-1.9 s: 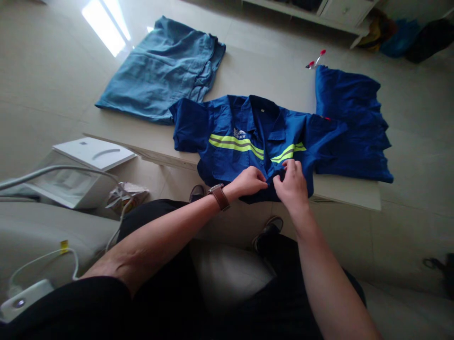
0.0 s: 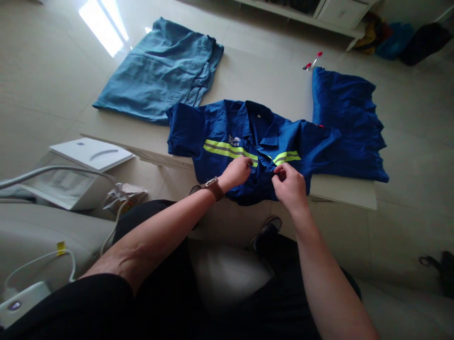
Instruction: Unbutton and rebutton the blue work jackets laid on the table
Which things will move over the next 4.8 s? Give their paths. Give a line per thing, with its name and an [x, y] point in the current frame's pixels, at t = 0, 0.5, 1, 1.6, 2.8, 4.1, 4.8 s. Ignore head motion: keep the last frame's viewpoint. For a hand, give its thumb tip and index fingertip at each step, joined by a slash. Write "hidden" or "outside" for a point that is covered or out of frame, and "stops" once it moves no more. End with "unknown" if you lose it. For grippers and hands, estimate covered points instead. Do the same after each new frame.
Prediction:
dark blue work jacket with yellow stripes: [254, 151] [254, 152] [253, 152] [253, 152] [254, 151] [257, 165] [258, 168]
left hand: [246, 167]/[253, 167] [247, 173]/[252, 171] [254, 168]/[259, 170] [259, 168]/[264, 168] [267, 173]/[265, 168] [244, 171]/[255, 162] [252, 151]/[257, 151]
right hand: [276, 177]/[274, 174] [275, 177]/[269, 174] [272, 173]/[266, 169] [269, 168]/[268, 169] [269, 167]/[272, 171] [273, 171]/[268, 168] [272, 165]/[269, 166]

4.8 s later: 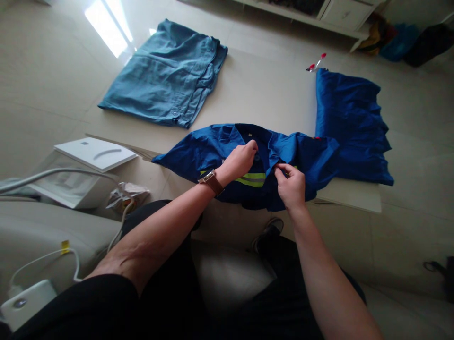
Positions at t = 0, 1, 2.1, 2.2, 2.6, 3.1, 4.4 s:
left hand: [255, 153]/[260, 153] [258, 155]/[260, 151] [259, 162]/[264, 161] [259, 163]/[265, 164] [262, 169]/[272, 164] [266, 168]/[271, 158] [230, 141]/[233, 141]
right hand: [275, 167]/[272, 168] [277, 164]/[276, 162] [275, 165]/[274, 164] [273, 166]/[272, 164] [272, 168]/[269, 168] [272, 166]/[270, 171] [284, 168]/[280, 160]

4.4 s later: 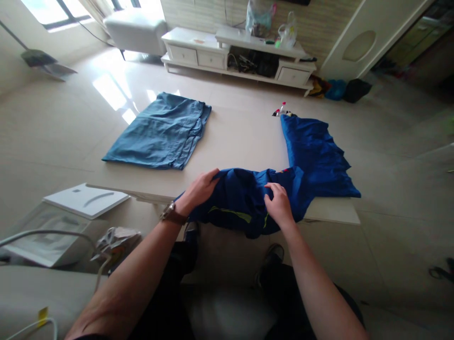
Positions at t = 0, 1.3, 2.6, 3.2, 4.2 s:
dark blue work jacket with yellow stripes: [245, 200] [316, 336] [250, 180] [244, 171] [239, 172]
left hand: [219, 179]/[222, 178] [104, 206]/[138, 200] [178, 59]/[176, 51] [219, 227]/[233, 200] [238, 210]/[244, 193]
right hand: [268, 195]/[263, 188] outside [346, 83]/[355, 93] [294, 204]/[299, 204] [301, 146]/[299, 147]

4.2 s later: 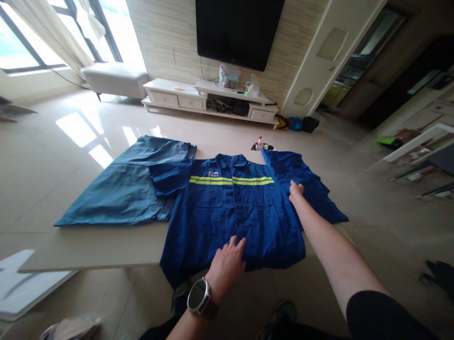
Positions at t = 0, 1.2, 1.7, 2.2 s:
left hand: [242, 264]/[244, 239] [248, 264]/[249, 265] [235, 277]/[239, 267] [240, 272]/[238, 263]
right hand: [286, 178]/[285, 179] [160, 199]/[152, 197] [180, 179]/[177, 177] [203, 200]/[205, 197]

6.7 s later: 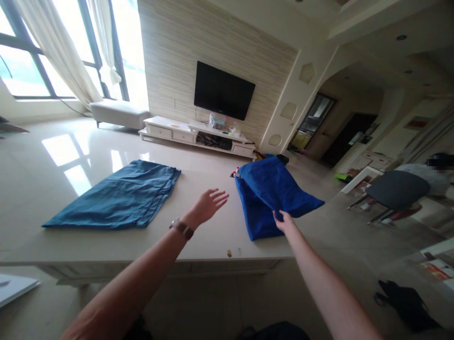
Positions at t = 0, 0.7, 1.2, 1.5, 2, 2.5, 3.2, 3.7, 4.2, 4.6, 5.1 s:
dark blue work jacket with yellow stripes: [277, 187] [267, 209] stops
light blue work jacket with yellow stripes: [122, 195] [122, 195] [122, 195] [127, 189] [135, 176] [198, 177] [207, 300] [214, 148] [206, 200] [204, 208] [204, 208]
left hand: [217, 191]/[218, 190] [189, 232]/[189, 232] [154, 221]/[151, 220] unknown
right hand: [279, 211]/[276, 206] [251, 235]/[250, 238] unknown

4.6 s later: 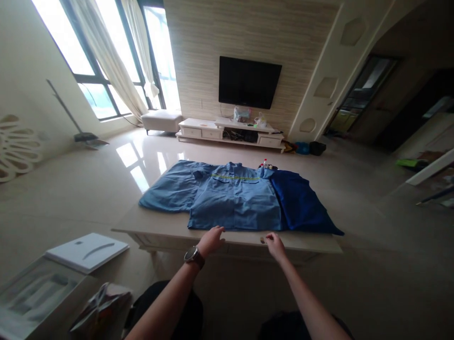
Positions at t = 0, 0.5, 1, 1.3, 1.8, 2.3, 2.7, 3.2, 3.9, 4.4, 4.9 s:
light blue work jacket with yellow stripes: [235, 197] [235, 197] [235, 197] [235, 197] [235, 197] [235, 197] [235, 198] [235, 201] [237, 202] [230, 205] [228, 207]
left hand: [222, 242]/[225, 234] [231, 245]/[234, 229] [235, 252]/[236, 241] [236, 251]/[237, 238] [237, 246]/[235, 240] [236, 233]/[234, 237] [237, 234]/[236, 241] [240, 221]/[236, 227] [245, 225]/[243, 226] stops
right hand: [268, 240]/[268, 240] [246, 240]/[243, 228] [245, 254]/[240, 241] [251, 263]/[244, 248] [246, 252]/[241, 243] [241, 247]/[237, 236] [240, 237]/[237, 232] [244, 228]/[241, 231] [247, 227]/[247, 230] stops

